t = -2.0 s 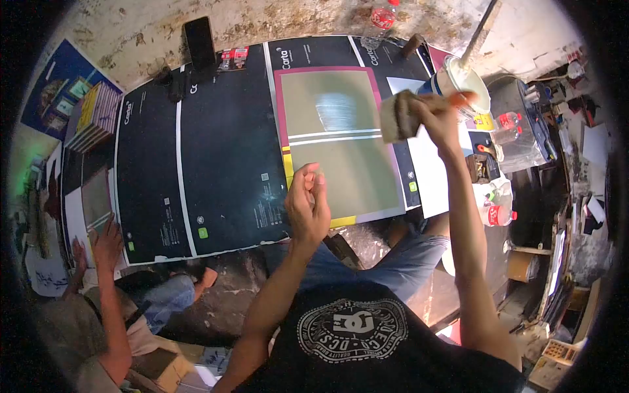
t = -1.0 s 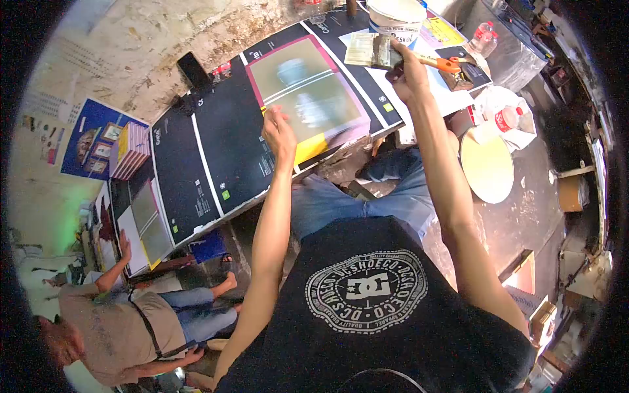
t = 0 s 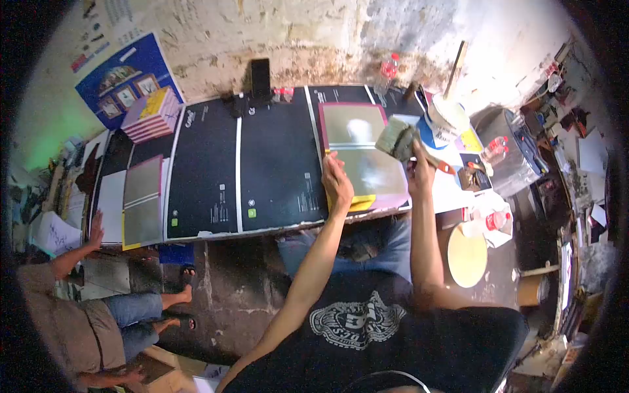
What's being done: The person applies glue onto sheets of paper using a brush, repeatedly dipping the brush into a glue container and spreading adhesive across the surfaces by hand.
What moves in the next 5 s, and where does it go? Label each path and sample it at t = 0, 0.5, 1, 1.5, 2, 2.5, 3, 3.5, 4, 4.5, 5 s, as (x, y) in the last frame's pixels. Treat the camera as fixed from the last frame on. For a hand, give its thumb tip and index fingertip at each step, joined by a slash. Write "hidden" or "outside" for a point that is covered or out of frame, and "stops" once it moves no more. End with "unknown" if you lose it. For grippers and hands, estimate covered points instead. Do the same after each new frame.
wide glue brush with orange-tipped handle: (413, 147) (393, 137) (395, 150) (420, 150) (458, 146) (401, 131) (399, 147) (396, 162) (435, 159) (428, 163) (408, 116)
left hand: (330, 159)/(337, 154) (325, 161)/(332, 153) (327, 158)/(339, 159) (330, 162)/(338, 168) (352, 176)/(346, 172) (341, 158)/(344, 162) (332, 157)/(341, 165) (325, 160)/(339, 164) (331, 158)/(344, 163) (343, 157)/(352, 166) (346, 158)/(352, 169)
right hand: (417, 144)/(414, 142) (391, 136)/(395, 127) (395, 149)/(400, 149) (417, 147)/(419, 145) (443, 141)/(443, 143) (395, 124)/(404, 120) (394, 141)/(399, 135) (390, 158)/(393, 165) (429, 157)/(432, 156) (428, 161)/(427, 160) (401, 120)/(402, 122)

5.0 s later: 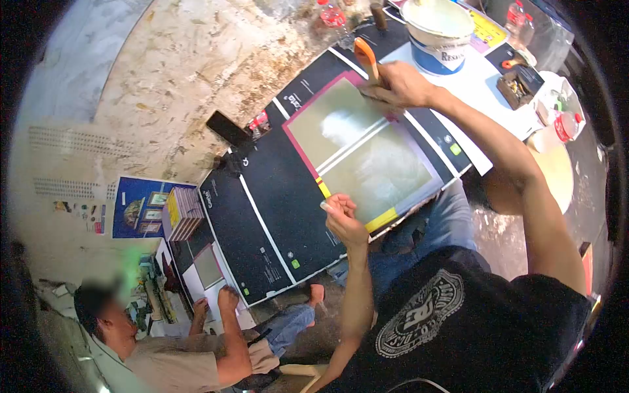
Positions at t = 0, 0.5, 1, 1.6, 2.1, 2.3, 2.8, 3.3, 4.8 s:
wide glue brush with orange-tipped handle: (374, 81) (329, 45) (343, 71) (350, 40) (322, 84) (292, 55) (284, 114) (278, 78) (322, 120)
right hand: (367, 98)/(375, 93) (320, 59)/(325, 51) (343, 77)/(344, 70) (350, 57)/(349, 49) (317, 75)/(309, 70) (300, 72)/(296, 65) (285, 112)/(280, 105) (281, 89)/(280, 76) (319, 127)/(329, 119)

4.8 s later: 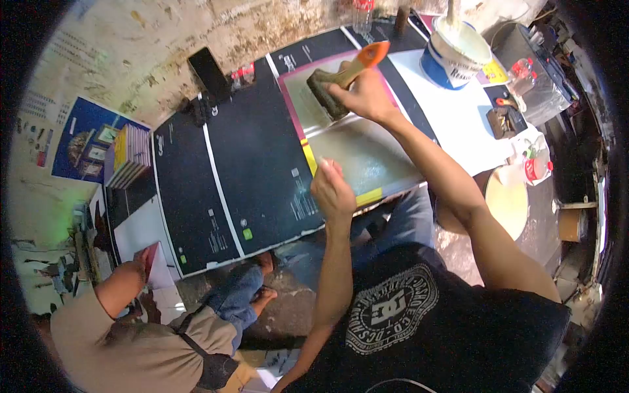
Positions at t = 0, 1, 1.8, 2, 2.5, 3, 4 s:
wide glue brush with orange-tipped handle: (339, 79) (450, 104) (439, 142) (479, 111) (391, 78) (315, 34) (336, 86)
left hand: (325, 159)/(336, 171) (305, 169)/(331, 175) (314, 164)/(337, 174) (316, 164)/(340, 175) (321, 164)/(342, 178) (333, 159)/(340, 173) (207, 91)/(229, 72)
right hand: (335, 84)/(345, 81) (427, 106)/(433, 103) (432, 139)/(436, 126) (465, 108)/(466, 106) (391, 74)/(386, 66) (321, 46)/(316, 40) (335, 92)/(319, 86)

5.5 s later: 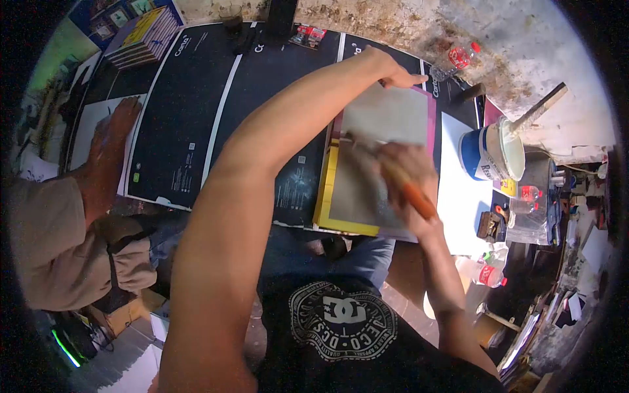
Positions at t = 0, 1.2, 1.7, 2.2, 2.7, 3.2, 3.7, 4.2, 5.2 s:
wide glue brush with orange-tipped handle: (385, 167) (360, 269) (368, 236) (365, 168) (397, 170) (431, 219) (443, 270) (445, 247) (499, 217)
right hand: (378, 182)/(371, 169) (370, 269)/(361, 250) (370, 251)/(364, 228) (369, 191)/(364, 168) (406, 186)/(397, 162) (431, 229)/(428, 211) (448, 280)/(439, 262) (450, 253)/(446, 241) (496, 207)/(494, 208)

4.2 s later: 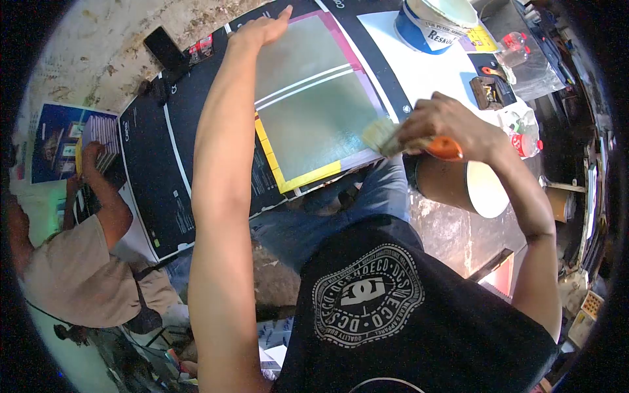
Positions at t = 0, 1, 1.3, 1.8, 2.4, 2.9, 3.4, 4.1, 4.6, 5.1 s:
wide glue brush with orange-tipped handle: (411, 141) (464, 71) (289, 51) (390, 9) (256, 22) (208, 21) (232, 54) (341, 34) (422, 13) (362, 98)
grey book cover sheet with pink and yellow border: (310, 87) (310, 87) (310, 87) (310, 87) (310, 87) (310, 87) (310, 87) (301, 87) (298, 84) (296, 84)
left hand: (289, 12)/(266, 26) (294, 159)/(276, 144) (298, 155)/(272, 130) (295, 157)/(270, 131) (293, 155)/(268, 128) (292, 153)/(267, 127) (295, 168)/(265, 131) (304, 169)/(268, 131) (249, 100)/(251, 105) (246, 102)/(247, 107)
right hand: (421, 145)/(408, 135) (449, 62)/(453, 65) (278, 55)/(295, 57) (379, 10)/(380, 5) (258, 18)/(257, 15) (211, 17)/(208, 15) (240, 60)/(239, 49) (332, 29)/(348, 38) (407, 4)/(418, 11) (357, 88)/(364, 92)

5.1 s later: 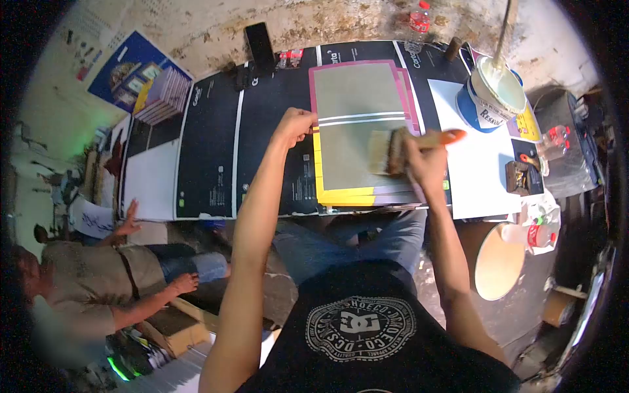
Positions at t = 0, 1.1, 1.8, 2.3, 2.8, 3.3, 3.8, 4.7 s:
wide glue brush with orange-tipped handle: (411, 148) (560, 123) (516, 78) (525, 67) (522, 69) (435, 17) (455, 115) (418, 113)
grey book cover sheet with pink and yellow border: (362, 121) (153, 174) stops
left hand: (318, 118)/(317, 123) (330, 114)/(328, 99) (236, 239)/(233, 231) (230, 239)/(229, 231) (234, 233)/(228, 223) (344, 156)/(341, 144) (339, 157)/(335, 149) (318, 150)/(328, 148)
right hand: (410, 139)/(414, 144) (566, 132)/(562, 121) (514, 70)/(519, 71) (528, 46)/(532, 53) (515, 45)/(522, 60) (418, 7)/outside (454, 105)/(447, 99) (404, 105)/(412, 111)

